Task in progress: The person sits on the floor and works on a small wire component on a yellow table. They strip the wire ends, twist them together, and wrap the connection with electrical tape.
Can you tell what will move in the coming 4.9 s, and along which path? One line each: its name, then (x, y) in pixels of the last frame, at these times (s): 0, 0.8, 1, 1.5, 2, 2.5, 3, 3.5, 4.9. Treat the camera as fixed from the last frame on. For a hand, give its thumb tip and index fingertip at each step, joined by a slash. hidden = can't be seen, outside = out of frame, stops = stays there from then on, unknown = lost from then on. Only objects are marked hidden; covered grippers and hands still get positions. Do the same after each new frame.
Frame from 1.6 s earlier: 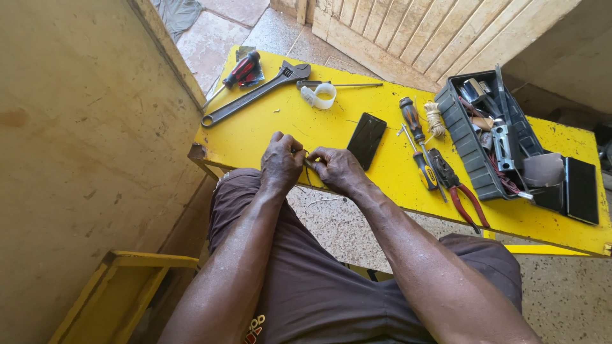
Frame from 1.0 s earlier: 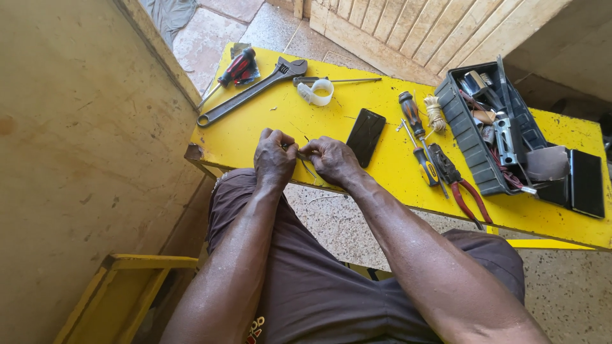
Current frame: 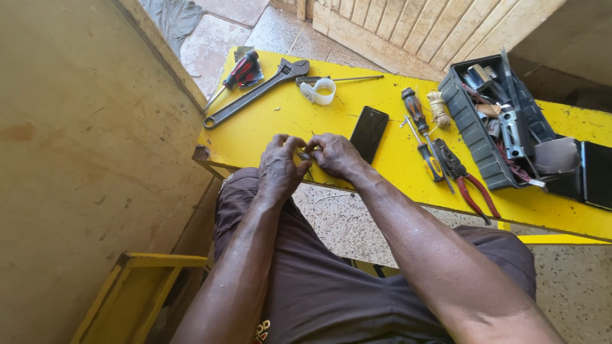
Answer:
left hand: (309, 165)/(304, 146) (308, 169)/(302, 155) (311, 171)/(302, 152) (312, 169)/(304, 153) (314, 171)/(303, 148) (315, 173)/(302, 150) (320, 176)/(303, 149) stops

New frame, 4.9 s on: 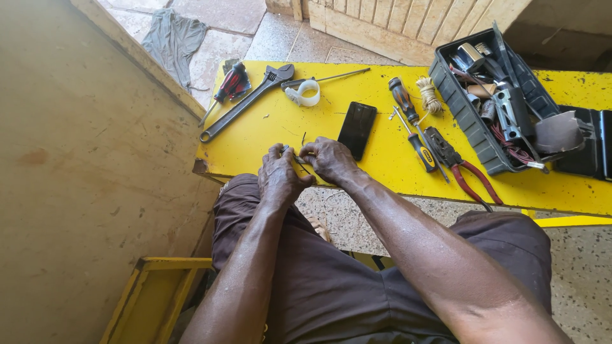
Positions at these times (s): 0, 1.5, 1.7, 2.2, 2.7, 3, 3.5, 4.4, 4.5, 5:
thin black wire component: (300, 161) (300, 161) (300, 161) (302, 164) (303, 167) (304, 169) (305, 164) (306, 168) stops
left hand: (316, 178)/(293, 151) (320, 180)/(294, 151) (320, 181)/(294, 151) (321, 183)/(294, 151) (323, 190)/(295, 152) (322, 191)/(294, 151) (324, 190)/(296, 151) stops
right hand: (303, 156)/(299, 156) (302, 158)/(299, 156) (302, 158)/(298, 157) (305, 161)/(301, 161) (306, 162)/(303, 163) (309, 165)/(305, 166) (310, 162)/(306, 160) (311, 164)/(308, 164) stops

